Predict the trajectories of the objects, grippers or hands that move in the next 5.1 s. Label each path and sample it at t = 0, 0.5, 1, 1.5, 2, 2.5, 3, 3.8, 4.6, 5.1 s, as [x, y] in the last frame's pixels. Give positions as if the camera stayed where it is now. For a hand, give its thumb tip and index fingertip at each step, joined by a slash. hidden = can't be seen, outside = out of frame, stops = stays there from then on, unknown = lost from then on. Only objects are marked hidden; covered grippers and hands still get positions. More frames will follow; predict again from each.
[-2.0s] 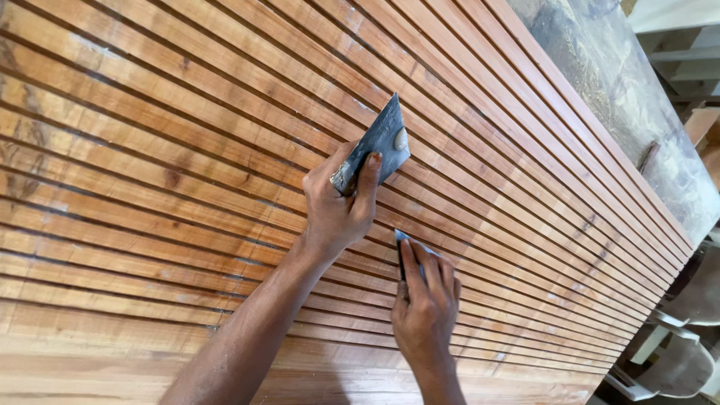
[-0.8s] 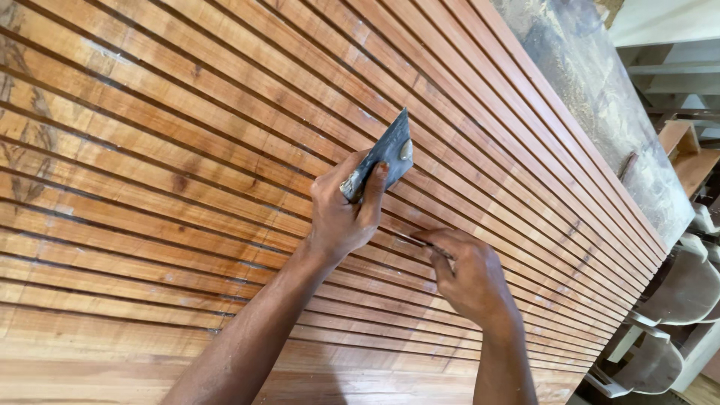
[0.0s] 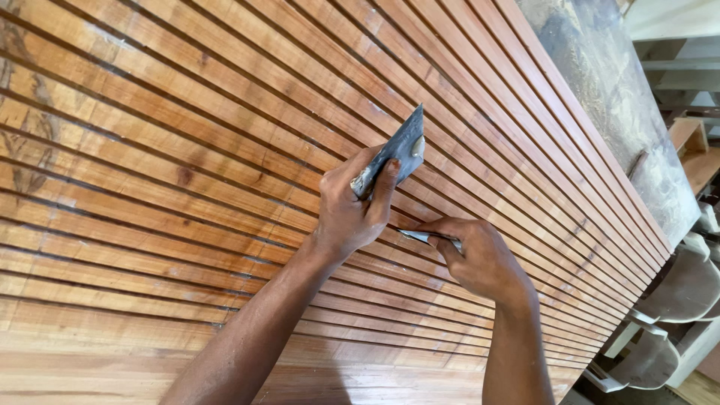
metal putty scraper with filler blob: [394, 154] [393, 152] [389, 149] [389, 144] [402, 291] [390, 290] [375, 300] [230, 162] [258, 114] [266, 111]
dark metal putty scraper: [432, 239] [430, 256] [409, 255] [414, 260] [489, 363] [483, 339] [432, 346] [445, 346] [419, 250] [367, 235]
left hand: [395, 164]/[398, 153] [395, 161]/[395, 151] [391, 158]/[392, 152] [390, 155]/[393, 148] [394, 288]/[398, 279] [396, 270]/[391, 263] [381, 282]/[386, 272] [211, 170]/[196, 163] [252, 113]/[254, 116] [258, 113]/[255, 124]
right hand: [428, 242]/[411, 233] [431, 267]/[422, 248] [408, 272]/[410, 244] [421, 281]/[412, 247] [494, 394]/[501, 357] [468, 359]/[465, 340] [423, 383]/[403, 359] [435, 346]/[431, 321] [450, 264]/[439, 235] [393, 252]/[378, 245]

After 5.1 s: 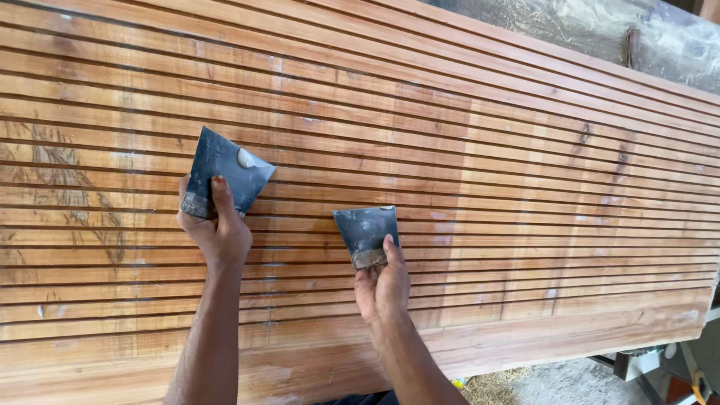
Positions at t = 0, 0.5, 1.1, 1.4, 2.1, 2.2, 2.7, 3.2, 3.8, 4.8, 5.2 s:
dark metal putty scraper: [367, 234] [366, 230] [372, 219] [433, 211] [393, 208] [392, 207] [397, 205] [410, 219] [397, 210] [396, 212] [393, 199]
left hand: [218, 179]/[224, 186] [221, 179]/[227, 186] [225, 178]/[230, 184] [224, 175]/[229, 178] [229, 177]/[233, 178] [229, 175]/[231, 172] [230, 176]/[232, 172] [230, 178]/[230, 171] [228, 173]/[231, 172] [225, 178]/[228, 175] [226, 179]/[225, 172]
right hand: [392, 240]/[382, 239] [391, 230]/[378, 227] [395, 210]/[389, 198] [457, 216]/[458, 194] [409, 221]/[392, 197] [407, 223]/[390, 197] [409, 210]/[392, 204] [415, 224]/[400, 205] [404, 221]/[395, 197] [405, 217]/[389, 201] [402, 207]/[387, 190]

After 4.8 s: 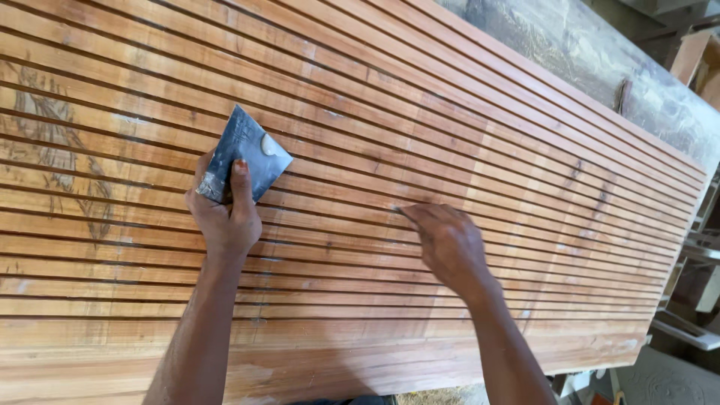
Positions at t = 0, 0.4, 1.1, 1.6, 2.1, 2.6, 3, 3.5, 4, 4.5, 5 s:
metal putty scraper with filler blob: [244, 156] [246, 151] [246, 154] [247, 154] [247, 155] [245, 154] [269, 187] [375, 286] [406, 337] [335, 290] [310, 248]
dark metal putty scraper: [409, 217] [408, 203] [412, 207] [422, 198] [421, 204] [406, 210] [445, 258] [433, 307] [481, 367] [504, 372] [520, 294]
left hand: [240, 155]/[241, 152] [241, 156]/[239, 148] [241, 154]/[244, 150] [247, 161]/[244, 152] [243, 155]/[244, 151] [242, 157]/[244, 159] [254, 193]/[252, 181] [363, 283]/[373, 270] [412, 327]/[406, 320] [328, 296]/[321, 276] [305, 253]/[304, 252]
right hand: [418, 223]/[404, 205] [417, 212]/[404, 192] [416, 217]/[402, 199] [424, 202]/[406, 191] [421, 205]/[402, 197] [413, 221]/[399, 197] [443, 263]/[435, 235] [423, 327]/[415, 305] [478, 394]/[455, 383] [492, 374]/[493, 357] [512, 299]/[505, 278]

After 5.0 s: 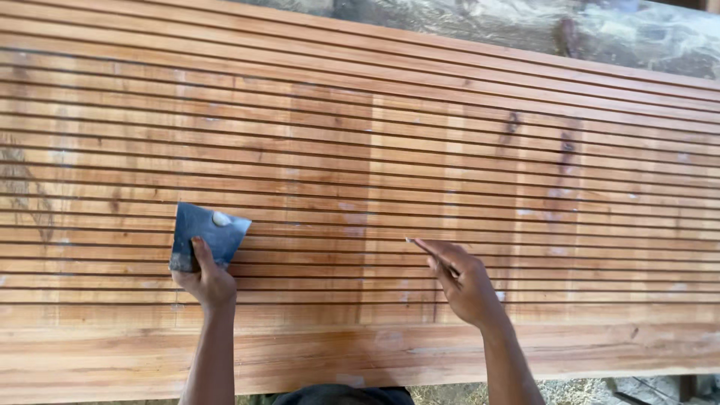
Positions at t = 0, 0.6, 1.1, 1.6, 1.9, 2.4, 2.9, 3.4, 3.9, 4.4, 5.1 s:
metal putty scraper with filler blob: [207, 237] [180, 207] [193, 181] [196, 177] [193, 172] [199, 173] [205, 176] [216, 151] [237, 142] [229, 152] [314, 234]
dark metal putty scraper: [438, 258] [358, 224] [343, 214] [343, 220] [337, 214] [341, 206] [359, 230] [449, 191] [449, 156] [465, 255] [521, 347]
left hand: [197, 240]/[204, 242] [161, 210]/[157, 209] [181, 181]/[184, 183] [184, 175]/[193, 184] [181, 174]/[192, 184] [188, 172]/[197, 179] [193, 174]/[201, 184] [205, 156]/[190, 164] [230, 146]/[232, 153] [221, 152]/[202, 164] [306, 235]/[302, 226]
right hand: [429, 264]/[418, 242] [382, 222]/[371, 215] [366, 216]/[363, 211] [360, 221]/[358, 212] [356, 216]/[358, 208] [362, 205]/[362, 201] [378, 234]/[380, 215] [449, 203]/[445, 173] [452, 167]/[436, 140] [463, 261]/[450, 238] [511, 345]/[504, 321]

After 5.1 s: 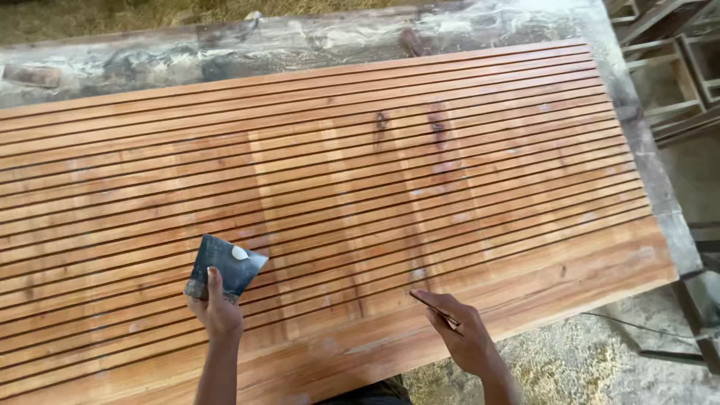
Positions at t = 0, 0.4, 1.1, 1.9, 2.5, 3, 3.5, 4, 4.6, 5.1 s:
metal putty scraper with filler blob: [224, 268] [259, 253] [292, 209] [296, 202] stops
dark metal putty scraper: [438, 312] [482, 290] [452, 152] [384, 152] [391, 151] [386, 144] [386, 145] [393, 142] [388, 149] [380, 149]
left hand: [213, 270]/[212, 263] [248, 247]/[247, 244] [284, 208]/[290, 217] [292, 204]/[299, 208] stops
right hand: [428, 313]/[416, 292] [475, 289]/[464, 269] [460, 159]/[441, 144] [396, 167]/[383, 144] [395, 158]/[382, 144] [395, 154]/[382, 135] [396, 157]/[382, 136] [401, 153]/[386, 133] [404, 164]/[383, 143] [391, 163]/[375, 143]

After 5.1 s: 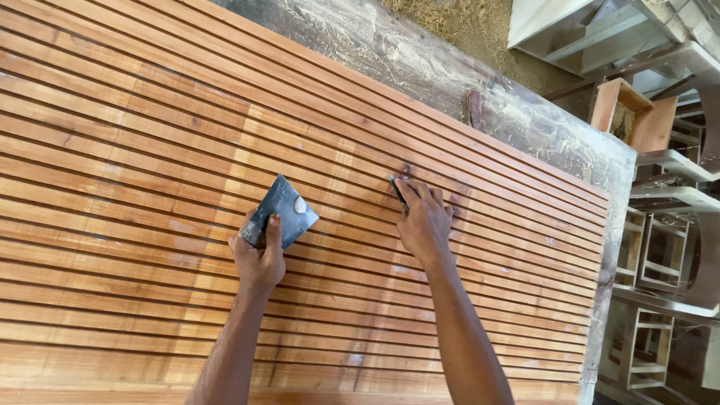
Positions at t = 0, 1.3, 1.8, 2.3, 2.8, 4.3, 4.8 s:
metal putty scraper with filler blob: [278, 214] [281, 214] [283, 212] [282, 211] [281, 213] [234, 232] [210, 203]
dark metal putty scraper: [401, 192] [426, 172] [418, 166] [432, 167] [409, 169] hidden hidden
left hand: [275, 216]/[280, 216] [276, 214]/[281, 216] [278, 214]/[282, 214] [277, 213]/[284, 216] [278, 214]/[283, 215] [211, 235]/[217, 215] [196, 205]/[203, 215]
right hand: [406, 214]/[399, 183] [438, 184]/[419, 164] [442, 173]/[413, 160] [456, 174]/[434, 163] [415, 181]/[411, 161] unknown

